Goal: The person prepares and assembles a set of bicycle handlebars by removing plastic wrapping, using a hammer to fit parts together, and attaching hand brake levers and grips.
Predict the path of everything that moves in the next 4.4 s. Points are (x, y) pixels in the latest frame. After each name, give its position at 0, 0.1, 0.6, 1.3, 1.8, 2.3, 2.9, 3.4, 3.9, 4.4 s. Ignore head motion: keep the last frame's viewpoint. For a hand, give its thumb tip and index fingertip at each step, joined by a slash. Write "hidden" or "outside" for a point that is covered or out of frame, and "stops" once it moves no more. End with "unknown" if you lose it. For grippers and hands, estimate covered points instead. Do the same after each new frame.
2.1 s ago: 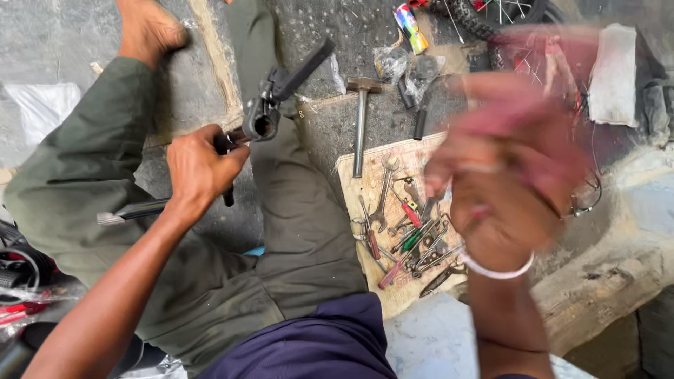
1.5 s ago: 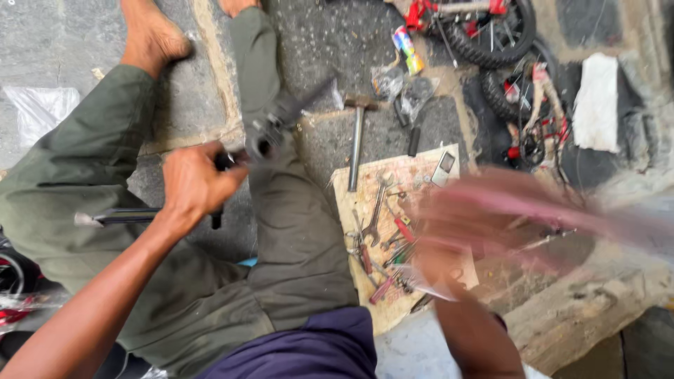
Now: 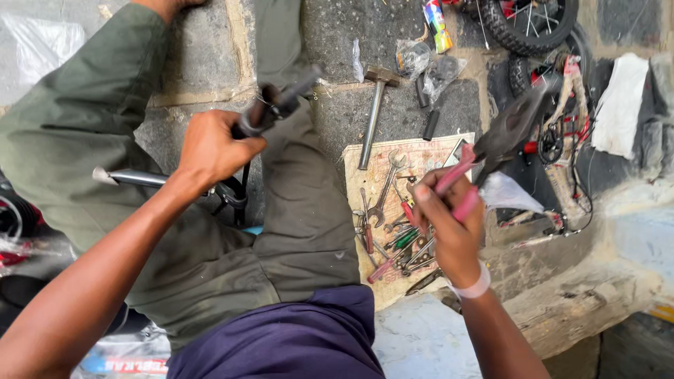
black bicycle handlebar with brake levers: (234, 142) (225, 132) (158, 131) (160, 95) (258, 158) (250, 172) (234, 190) (224, 208) (230, 198) (108, 147)
pink-handled pliers: (490, 153) (423, 181) (357, 226) stops
black ribbed rubber grip: (431, 124) (431, 124) (431, 124) (421, 138) (383, 173) (357, 203) (303, 209) (267, 211) (256, 203) hidden
left hand: (258, 143)/(241, 143) (247, 134)/(231, 139) (208, 151)/(187, 148) (196, 127)/(193, 117) (283, 168)/(270, 155) (283, 183)/(267, 172) (262, 198)/(254, 190) (257, 212)/(247, 204) (260, 205)/(248, 195) (78, 86)/(69, 130)
right hand: (416, 193)/(417, 194) (397, 192)/(396, 198) (377, 189)/(393, 185) (424, 145)/(432, 148) (371, 198)/(382, 173) (362, 216)/(372, 190) (331, 229)/(335, 216) (328, 236)/(322, 203) (281, 204)/(286, 215) (374, 189)/(381, 195)

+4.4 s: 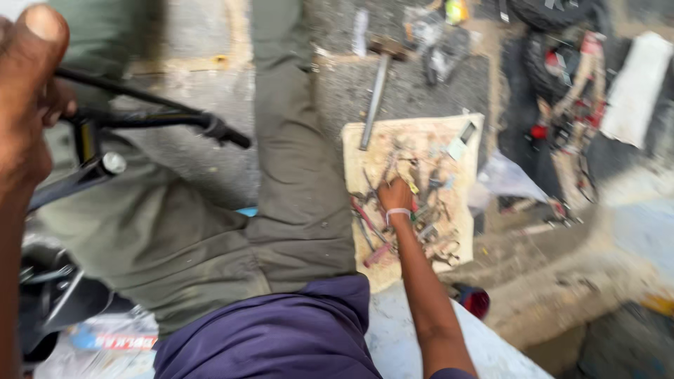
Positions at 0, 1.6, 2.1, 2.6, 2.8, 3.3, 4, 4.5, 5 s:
black bicycle handlebar with brake levers: (95, 111) hidden (189, 161) (197, 115) (197, 115) (236, 136) (230, 143) (239, 144) (233, 139)
black ribbed rubber grip: hidden hidden hidden hidden hidden (98, 162) (103, 163) (115, 167) (101, 169)
black ribbed rubber grip: (430, 69) (430, 69) (439, 57) (392, 58) (400, 96) (407, 145) (391, 139) (386, 118) (384, 144)
right hand: (384, 173)/(390, 180) (393, 152)/(399, 151) (423, 85)/(434, 89) (379, 174)/(382, 152) (373, 193)/(373, 172) (374, 199)/(372, 182) (366, 183)/(356, 175) (347, 155)/(336, 162) (340, 174)/(354, 132)

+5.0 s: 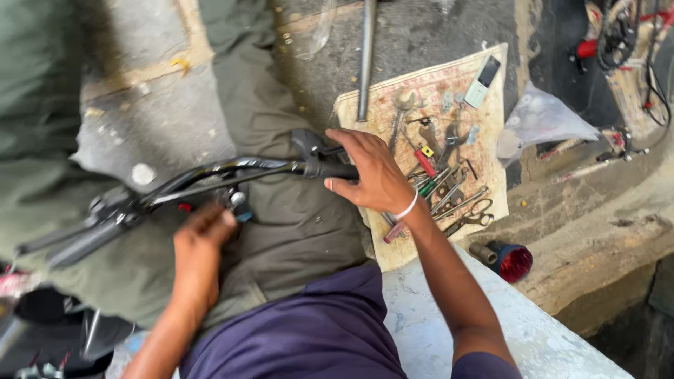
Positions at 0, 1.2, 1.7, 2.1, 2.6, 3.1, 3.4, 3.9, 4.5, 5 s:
black bicycle handlebar with brake levers: (205, 179) (200, 208) (112, 154) (80, 167) (21, 162) (75, 154) (4, 159) outside outside (99, 0)
pink-handled pliers: hidden hidden (362, 181) (383, 187) (508, 180) (459, 187) (627, 165) (666, 172) (423, 106) (384, 76)
black ribbed rubber grip: (84, 246) (13, 269) hidden hidden hidden hidden hidden hidden hidden hidden
black ribbed rubber grip: (341, 169) hidden (279, 105) (269, 110) (247, 89) (289, 103) (206, 82) (192, 71) (116, 14) outside
left hand: (231, 209)/(225, 195) (230, 178)/(230, 197) (100, 136)/(116, 153) (91, 136)/(103, 154) (31, 130)/(58, 153) (81, 127)/(97, 140) outside/(28, 143) outside/(27, 141) (41, 15)/(23, 12) outside
right hand: (331, 181)/(336, 133) (314, 215)/(314, 148) (381, 167)/(384, 169) (378, 182)/(372, 174) (546, 166)/(554, 164) (543, 153)/(520, 149) (657, 180)/(612, 175) (553, 156)/(537, 160) (372, 158)/(398, 144) (648, 101)/outside

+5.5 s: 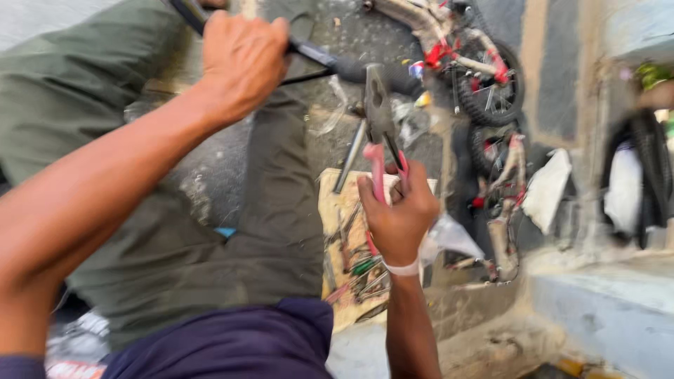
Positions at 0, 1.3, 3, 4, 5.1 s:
black bicycle handlebar with brake levers: (247, 40) (218, 9) (265, 98) (262, 111) (266, 106)
pink-handled pliers: (383, 137) (373, 225) hidden hidden hidden
black ribbed rubber grip: (390, 79) (312, 105) (341, 139) (339, 136) (336, 134)
left hand: (296, 52)/(280, 51) outside (239, 83)/(212, 53) (227, 77)/(214, 88) (341, 86)/(321, 98)
right hand: (519, 237)/(546, 229) (358, 229)/(375, 237) (325, 143)/(345, 146) (344, 143)/(346, 138) (339, 139)/(344, 137)

